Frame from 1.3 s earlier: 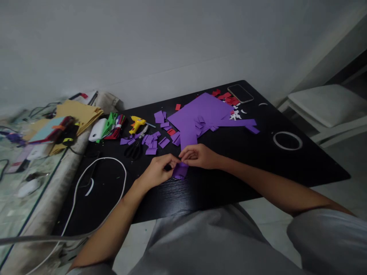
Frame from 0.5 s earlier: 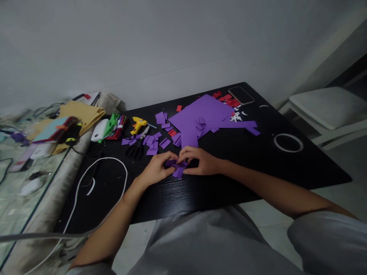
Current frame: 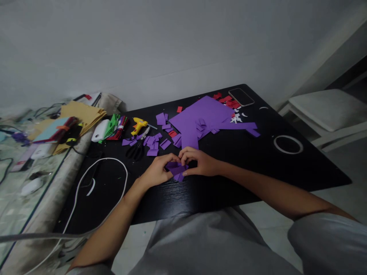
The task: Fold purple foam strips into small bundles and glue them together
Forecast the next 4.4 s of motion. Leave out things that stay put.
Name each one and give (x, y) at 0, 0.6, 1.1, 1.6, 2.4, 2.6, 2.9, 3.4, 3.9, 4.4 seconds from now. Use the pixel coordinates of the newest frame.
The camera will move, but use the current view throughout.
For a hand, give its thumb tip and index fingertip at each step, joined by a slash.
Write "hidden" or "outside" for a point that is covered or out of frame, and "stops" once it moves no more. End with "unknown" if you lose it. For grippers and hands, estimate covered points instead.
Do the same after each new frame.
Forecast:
pleated purple foam strip: (177, 170) (175, 168) (176, 161) (178, 152) (175, 151) (175, 151) (174, 151) (176, 152) (167, 147) (170, 151)
left hand: (178, 170)/(180, 164) (174, 167)/(179, 163) (173, 163)/(177, 149) (178, 162)/(175, 148) (174, 159)/(177, 155) (177, 160)/(179, 155) (177, 159)/(180, 156) (179, 161)/(177, 149) (176, 153)/(169, 148) (175, 156)/(170, 146)
right hand: (183, 176)/(183, 167) (186, 172)/(180, 166) (183, 168)/(184, 161) (183, 159)/(185, 154) (184, 159)/(182, 153) (183, 160)/(181, 154) (183, 160)/(181, 154) (183, 160)/(182, 156) (180, 165)/(174, 157) (181, 160)/(184, 151)

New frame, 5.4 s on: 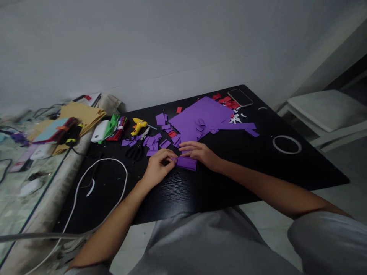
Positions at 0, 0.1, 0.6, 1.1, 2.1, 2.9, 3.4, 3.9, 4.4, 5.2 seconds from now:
pleated purple foam strip: (185, 163) (186, 165) (184, 164) (182, 167) (189, 175) (184, 168) (182, 168) (181, 173) (181, 171) (183, 176)
left hand: (176, 160)/(177, 159) (176, 161)/(178, 158) (179, 162)/(177, 158) (180, 161)/(174, 165) (182, 166)/(182, 166) (178, 166)/(177, 160) (178, 165)/(177, 163) (177, 164)/(178, 164) (178, 163)/(178, 162) (181, 172)/(178, 164)
right hand: (188, 155)/(180, 146) (185, 154)/(179, 152) (185, 168)/(177, 161) (182, 164)/(180, 164) (183, 165)/(185, 166) (183, 164)/(177, 159) (181, 163)/(179, 160) (182, 162)/(179, 159) (181, 161)/(180, 159) (184, 172)/(182, 168)

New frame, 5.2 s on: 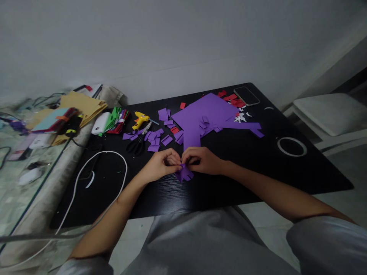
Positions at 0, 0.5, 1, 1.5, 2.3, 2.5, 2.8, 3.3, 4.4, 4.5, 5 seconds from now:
left hand: (182, 169)/(180, 161) (181, 166)/(179, 163) (179, 163)/(180, 161) (179, 166)/(178, 168) (182, 172)/(178, 172) stops

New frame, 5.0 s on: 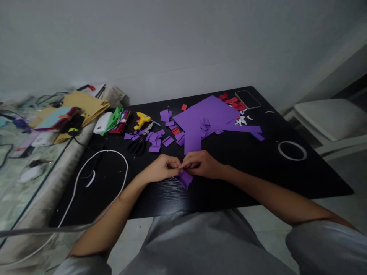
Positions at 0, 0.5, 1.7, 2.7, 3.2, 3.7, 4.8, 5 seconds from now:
pleated purple foam strip: (185, 178) (185, 179) (185, 163) (182, 159) (183, 155) stops
left hand: (181, 171)/(179, 173) (179, 172)/(180, 173) (179, 164)/(181, 160) (180, 161)/(175, 160) (181, 159)/(175, 156) (182, 157)/(176, 153) (183, 160)/(174, 153) (182, 160)/(173, 153)
right hand: (185, 172)/(179, 169) (184, 172)/(179, 169) (185, 161)/(186, 156) (184, 162)/(187, 157) (183, 160)/(191, 158) (184, 159)/(186, 156) (184, 158)/(189, 153) (185, 158)/(189, 149)

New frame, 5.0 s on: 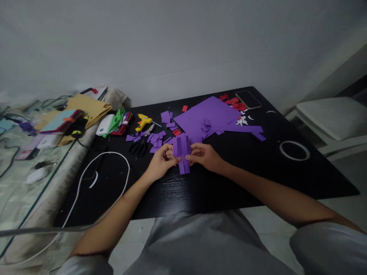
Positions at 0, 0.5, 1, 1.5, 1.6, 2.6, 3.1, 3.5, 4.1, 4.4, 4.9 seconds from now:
left hand: (183, 160)/(174, 154) (184, 161)/(179, 154) (185, 161)/(177, 156) (184, 160)/(175, 159) (184, 160)/(175, 159) (185, 162)/(176, 160) (185, 163)/(180, 158) (183, 161)/(179, 156) (178, 156)/(180, 154) (178, 157)/(181, 156) (179, 154)/(180, 153)
right hand: (186, 158)/(190, 150) (185, 159)/(189, 151) (185, 161)/(187, 157) (185, 158)/(191, 158) (185, 158)/(191, 158) (185, 165)/(185, 157) (185, 164)/(185, 157) (186, 162)/(186, 157) (188, 156)/(187, 150) (188, 148)/(188, 156) (185, 156)/(186, 157)

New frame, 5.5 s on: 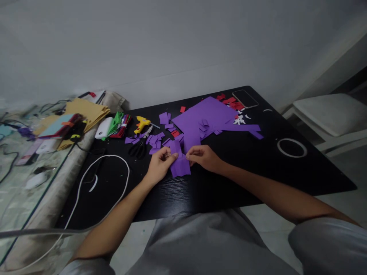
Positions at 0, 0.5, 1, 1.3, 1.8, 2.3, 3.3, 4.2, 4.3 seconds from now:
pleated purple foam strip: (179, 159) (182, 161) (186, 160) (188, 157) (185, 162) (191, 154) (186, 163) (184, 166) (189, 160)
left hand: (178, 154)/(170, 159) (183, 158)/(177, 160) (184, 158)/(181, 160) (179, 156)/(177, 158) (180, 158)/(179, 161) (175, 158)/(175, 158) (181, 159)/(180, 160) (177, 155)/(180, 154) (178, 157)/(182, 155)

